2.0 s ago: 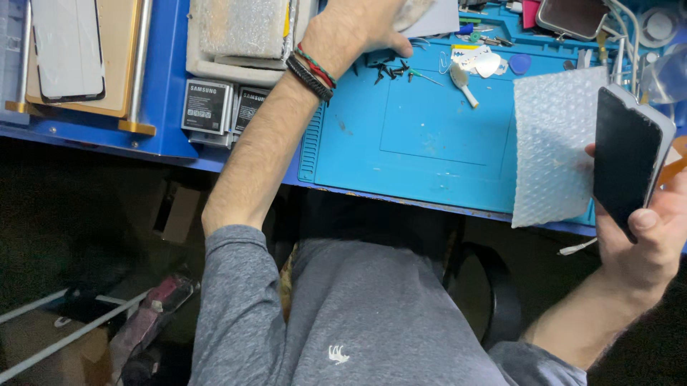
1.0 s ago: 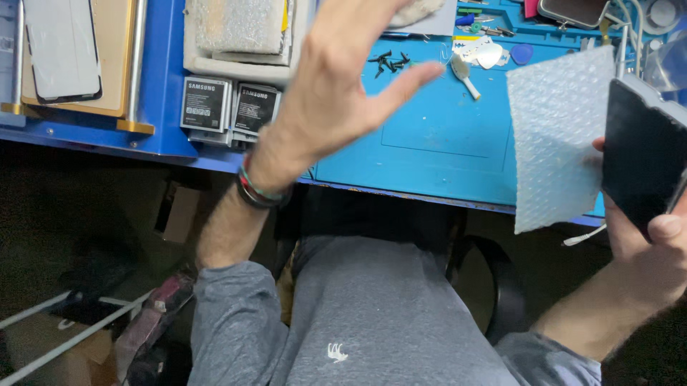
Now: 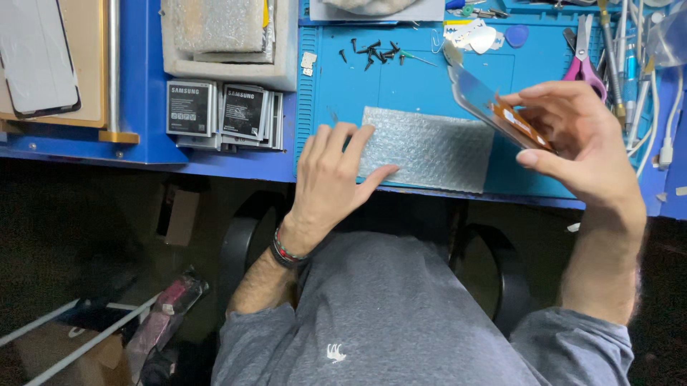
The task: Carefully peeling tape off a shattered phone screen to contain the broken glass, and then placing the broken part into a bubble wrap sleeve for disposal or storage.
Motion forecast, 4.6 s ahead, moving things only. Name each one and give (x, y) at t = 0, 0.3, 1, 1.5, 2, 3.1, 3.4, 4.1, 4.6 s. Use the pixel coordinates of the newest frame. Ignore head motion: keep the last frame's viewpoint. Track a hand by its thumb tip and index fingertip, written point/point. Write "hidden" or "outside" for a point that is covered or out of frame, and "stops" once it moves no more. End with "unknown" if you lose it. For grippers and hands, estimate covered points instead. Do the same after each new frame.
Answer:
phone screen panel with orange flex cable: (502, 113) (467, 136) (434, 149) (430, 148) (429, 145) (442, 144) stops
left hand: (403, 170)/(369, 131) (404, 180)/(378, 129) (396, 190)/(388, 90) (398, 180)/(392, 91) (400, 176)/(392, 92) (425, 176)/(430, 120) (422, 181)/(431, 120) (427, 169)/(433, 114) (429, 173)/(446, 87)
right hand: (520, 158)/(531, 94) (474, 176)/(490, 111) (440, 183)/(447, 132) (440, 180)/(441, 129) (439, 184)/(437, 129) (453, 181)/(456, 167) (452, 182)/(456, 166) (463, 128)/(469, 109) (446, 121)/(453, 118)

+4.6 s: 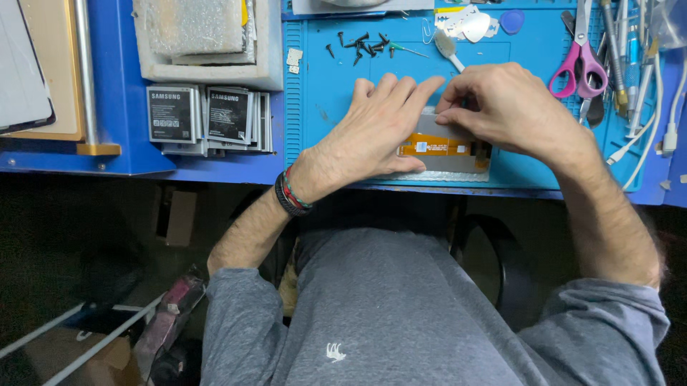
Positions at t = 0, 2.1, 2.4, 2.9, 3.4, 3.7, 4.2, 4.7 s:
phone screen panel with orange flex cable: (436, 144) (608, 89) (543, 75) (449, 109) (432, 105) (449, 124) (460, 125) (456, 139)
bubble wrap sleeve: (430, 145) (419, 147) (404, 147) stops
left hand: (425, 171)/(439, 82) (393, 210)/(392, 114) (392, 136)/(389, 108) (418, 106)/(412, 113) (405, 108)/(399, 116) (418, 121)/(412, 127) (403, 122)/(396, 135) (420, 83)/(420, 88)
right hand: (441, 116)/(448, 113) (676, 114)/(660, 74) (582, 92)/(590, 90) (484, 124)/(490, 122) (485, 143)/(469, 121) (485, 103)/(495, 70) (492, 82)/(499, 76) (483, 87)/(491, 88)

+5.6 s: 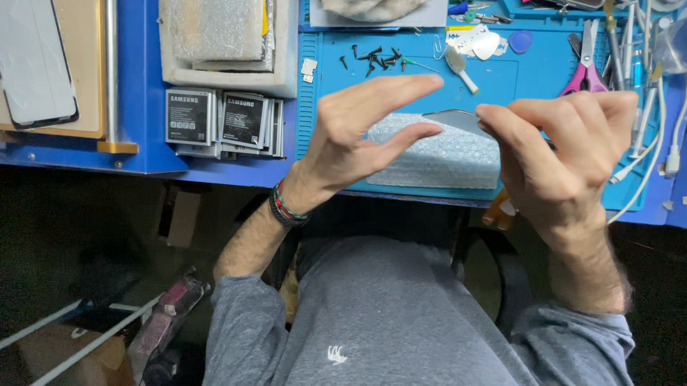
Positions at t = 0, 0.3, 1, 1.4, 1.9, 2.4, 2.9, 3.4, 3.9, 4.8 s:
phone screen panel with orange flex cable: (467, 122) (452, 130) (477, 127) (466, 123) (477, 129) (439, 132) (448, 157) (467, 100) (465, 94) (450, 94)
left hand: (442, 130)/(435, 92) (440, 111)/(436, 115) (404, 102)/(403, 111) (391, 93)/(390, 91) (460, 123)/(461, 119) (439, 160)/(447, 153) (426, 199)/(448, 187) (412, 123)/(425, 116) (434, 105)/(424, 120) (415, 100)/(413, 110)
right hand: (497, 115)/(484, 105) (471, 118)/(471, 109) (510, 111)/(516, 120) (498, 112)/(501, 122) (490, 118)/(491, 127) (513, 157)/(482, 144) (465, 136)/(451, 116) (499, 92)/(514, 88) (494, 91)/(513, 92) (480, 108)/(487, 103)

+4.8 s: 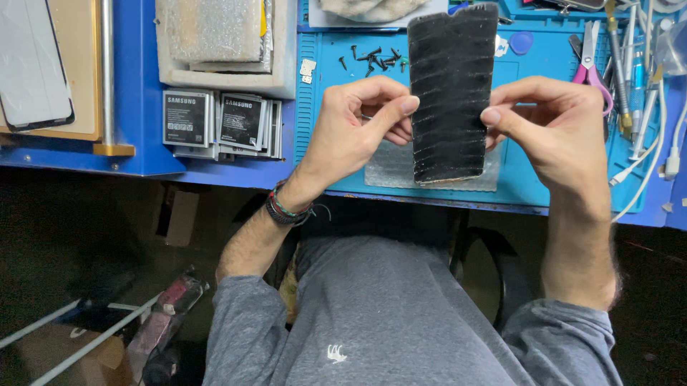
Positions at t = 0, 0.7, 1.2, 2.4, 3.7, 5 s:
phone screen panel with orange flex cable: (451, 96) (479, 66) (467, 61) (449, 105) (441, 139) (445, 161)
left hand: (416, 102)/(414, 112) (436, 108)/(428, 121) (427, 94)/(426, 105) (416, 155)/(414, 150) (409, 109)/(405, 126) (440, 125)/(441, 119)
right hand: (481, 110)/(488, 105) (512, 71)/(521, 65) (495, 98)/(502, 75) (480, 143)/(486, 124) (474, 132)/(476, 124) (470, 119)/(462, 112)

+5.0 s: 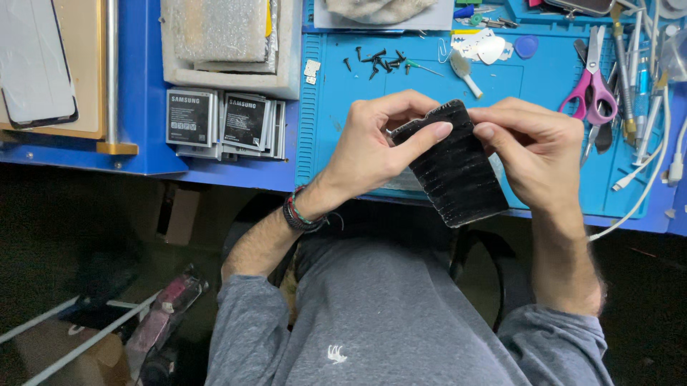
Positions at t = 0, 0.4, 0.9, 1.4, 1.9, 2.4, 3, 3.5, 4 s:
phone screen panel with orange flex cable: (451, 164) (450, 175) (447, 172) (448, 172) (442, 169) (445, 160) (449, 158) (457, 157) (440, 131)
left hand: (448, 128)/(448, 122) (446, 136)/(449, 128) (441, 131)/(444, 122) (441, 133)/(443, 122) (436, 128)/(439, 115) (433, 126)/(439, 105) (451, 133)/(425, 75) (448, 124)/(452, 94) (449, 75)/(450, 77)
right hand: (476, 122)/(469, 114) (456, 103)/(456, 110) (450, 105)/(452, 108) (452, 98)/(452, 105) (447, 99)/(448, 100) (450, 108)/(455, 106) (478, 109)/(487, 111) (493, 110)/(500, 108) (482, 84)/(487, 80)

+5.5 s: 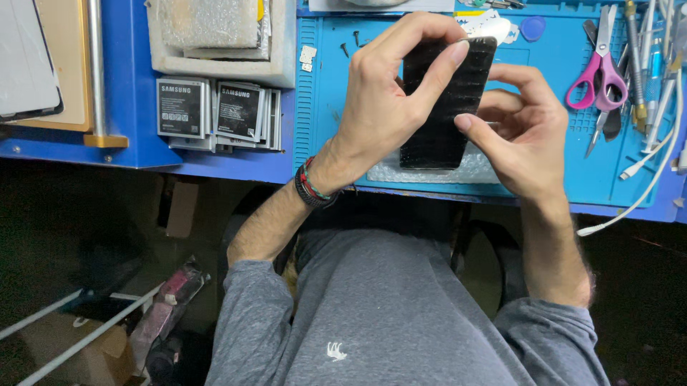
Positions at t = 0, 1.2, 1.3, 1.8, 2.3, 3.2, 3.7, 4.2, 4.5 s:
phone screen panel with orange flex cable: (442, 104) (451, 120) (453, 120) (447, 118) (446, 118) (446, 121) (444, 122) (439, 117) (440, 113)
left hand: (461, 47)/(459, 50) (483, 76)/(483, 70) (483, 75)/(484, 69) (475, 66)/(476, 61) (473, 65)/(471, 62) (474, 67)/(473, 63) (473, 68)/(470, 66) (463, 57)/(462, 56) (461, 50)/(459, 49)
right hand: (456, 118)/(484, 75) (513, 67)/(509, 59) (522, 73)/(512, 58) (505, 62)/(502, 54) (505, 64)/(499, 58) (504, 59)/(498, 65) (503, 63)/(499, 64) (489, 54)/(489, 56) (488, 46)/(483, 56)

